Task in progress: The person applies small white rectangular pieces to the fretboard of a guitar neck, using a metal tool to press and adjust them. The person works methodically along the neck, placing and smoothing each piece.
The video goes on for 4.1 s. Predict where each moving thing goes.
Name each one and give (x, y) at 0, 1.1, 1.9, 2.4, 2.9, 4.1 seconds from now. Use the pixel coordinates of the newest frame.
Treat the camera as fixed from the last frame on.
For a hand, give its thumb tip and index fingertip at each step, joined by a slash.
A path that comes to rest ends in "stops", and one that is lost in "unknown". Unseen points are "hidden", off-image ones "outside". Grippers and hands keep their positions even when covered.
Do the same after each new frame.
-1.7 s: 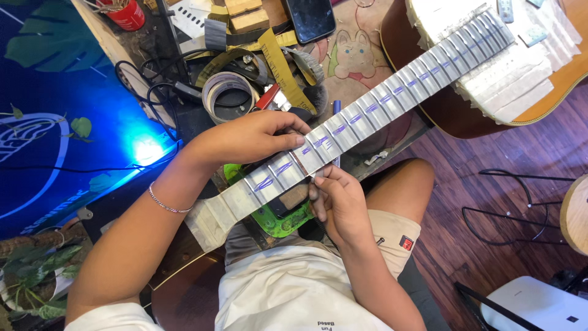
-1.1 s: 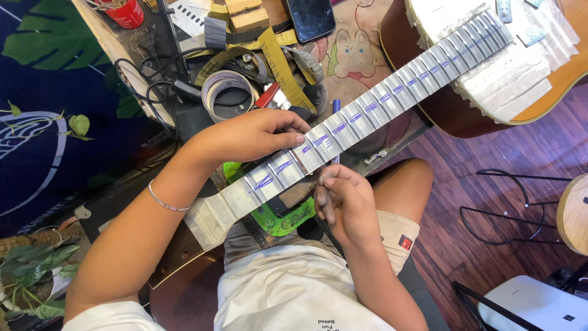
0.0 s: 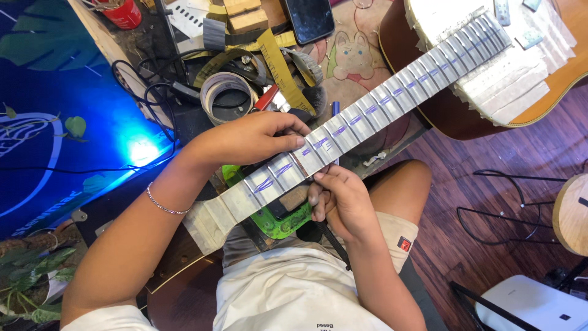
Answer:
white masking tape strip: (309, 160) (309, 160) (309, 160) (309, 160) (308, 162) (282, 135)
left hand: (303, 141)/(309, 140) (303, 139)/(310, 138) (303, 139)/(310, 138) (303, 139)/(309, 138) (298, 142)/(306, 139) (292, 143)/(296, 150)
right hand: (317, 176)/(312, 180) (317, 177)/(315, 178) (320, 174)/(317, 175) (325, 175)/(319, 179) (318, 172)/(318, 181) (279, 108)/(281, 118)

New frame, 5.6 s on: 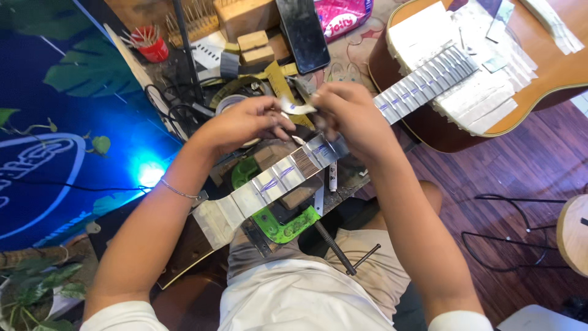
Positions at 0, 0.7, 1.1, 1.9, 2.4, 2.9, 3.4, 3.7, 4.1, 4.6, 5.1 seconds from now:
white masking tape strip: (298, 108) (316, 153) (319, 159) (307, 161) stops
left hand: (279, 121)/(289, 112) (298, 135)/(303, 129) (316, 152)/(313, 138) (296, 139)/(292, 145) (294, 140)/(292, 147) (296, 144)/(294, 148) stops
right hand: (314, 100)/(311, 109) (325, 170)/(324, 173) (323, 174)/(321, 177) (316, 180)/(314, 185) (316, 181)/(315, 186) (313, 179)/(313, 187) (317, 180)/(320, 192) (315, 181)/(320, 191) (315, 184)/(320, 194) (313, 184)/(322, 196) (311, 186)/(318, 194)

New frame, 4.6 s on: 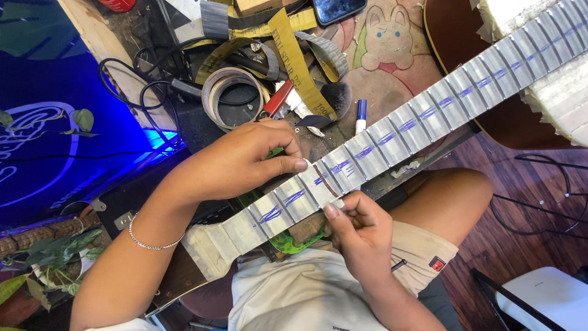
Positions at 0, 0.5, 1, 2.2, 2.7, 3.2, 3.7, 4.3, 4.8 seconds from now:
white masking tape strip: (318, 186) (319, 187) (318, 186) (327, 198) stops
flat metal file: (338, 202) (338, 202) (338, 202) (338, 202) (351, 202) (377, 237) (353, 266) (351, 243) (350, 240)
left hand: (304, 168)/(293, 169) (305, 166)/(298, 169) (304, 162)/(296, 168) (331, 187)/(329, 141) (338, 203)/(326, 143) (355, 232)/(370, 183) (349, 250)/(341, 247) (335, 233)/(360, 202) (338, 233)/(363, 191)
right hand: (329, 207)/(340, 222) (326, 213)/(334, 223) (330, 207)/(332, 221) (334, 213)/(358, 210) (352, 219)/(361, 204) (379, 249)/(385, 250) (356, 259)/(352, 258) (347, 242)/(339, 251) (344, 239)/(337, 246)

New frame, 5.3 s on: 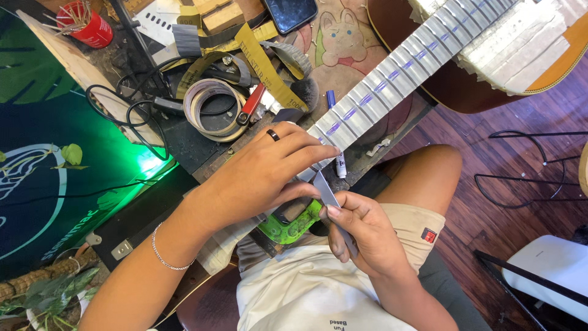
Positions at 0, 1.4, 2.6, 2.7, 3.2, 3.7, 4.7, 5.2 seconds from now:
white masking tape strip: (307, 174) (307, 174) (307, 174) (307, 174) (307, 174) (307, 174) (314, 175) (315, 163)
left hand: (322, 195)/(335, 153) (323, 196)/(332, 156) (317, 193)/(322, 167) (317, 196)/(322, 167) (319, 192)/(319, 166) (321, 183)/(314, 169) (309, 157)/(309, 158) (319, 170)/(316, 154)
right hand: (329, 207)/(324, 219) (327, 207)/(325, 218) (329, 207)/(324, 219) (329, 206)/(324, 218) (326, 205)/(321, 214) (338, 217)/(332, 226) (330, 209)/(329, 220) (329, 208)/(327, 218)

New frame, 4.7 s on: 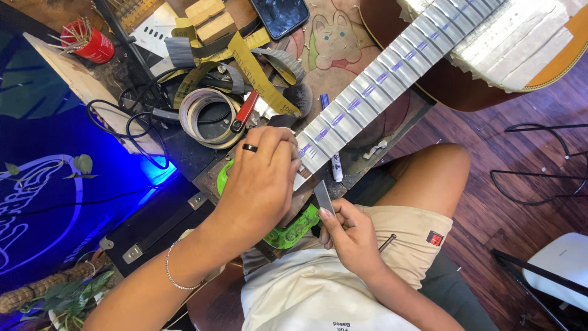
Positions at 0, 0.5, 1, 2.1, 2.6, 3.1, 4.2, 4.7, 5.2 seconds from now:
white masking tape strip: (299, 179) (298, 167) (284, 148) (276, 139) (280, 132) stops
left hand: (292, 162)/(292, 162) (302, 174)/(299, 158) (278, 144)/(281, 146) (267, 124)/(270, 128) (270, 120)/(273, 119) (258, 137)/(275, 143) (276, 151)/(279, 151) (273, 150)/(274, 146) (275, 154)/(270, 153)

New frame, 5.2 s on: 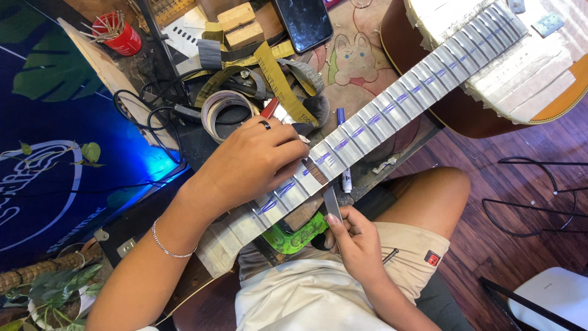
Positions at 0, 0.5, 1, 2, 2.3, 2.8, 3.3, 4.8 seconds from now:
flat metal file: (334, 211) (333, 211) (333, 210) (334, 210) (333, 209) (334, 210) (335, 210) (356, 175)
left hand: (299, 159)/(296, 158) (297, 154)/(292, 156) (292, 150)/(294, 156) (295, 158)/(295, 160) (300, 152)/(303, 150) (294, 146)/(289, 149) (300, 148)/(275, 152) (287, 157)/(299, 156)
right hand: (330, 217)/(328, 226) (330, 217)/(328, 225) (330, 217)/(328, 226) (331, 217)/(330, 226) (332, 217)/(329, 225) (330, 216)/(329, 225) (332, 217)/(329, 225) (366, 180)/(371, 162)

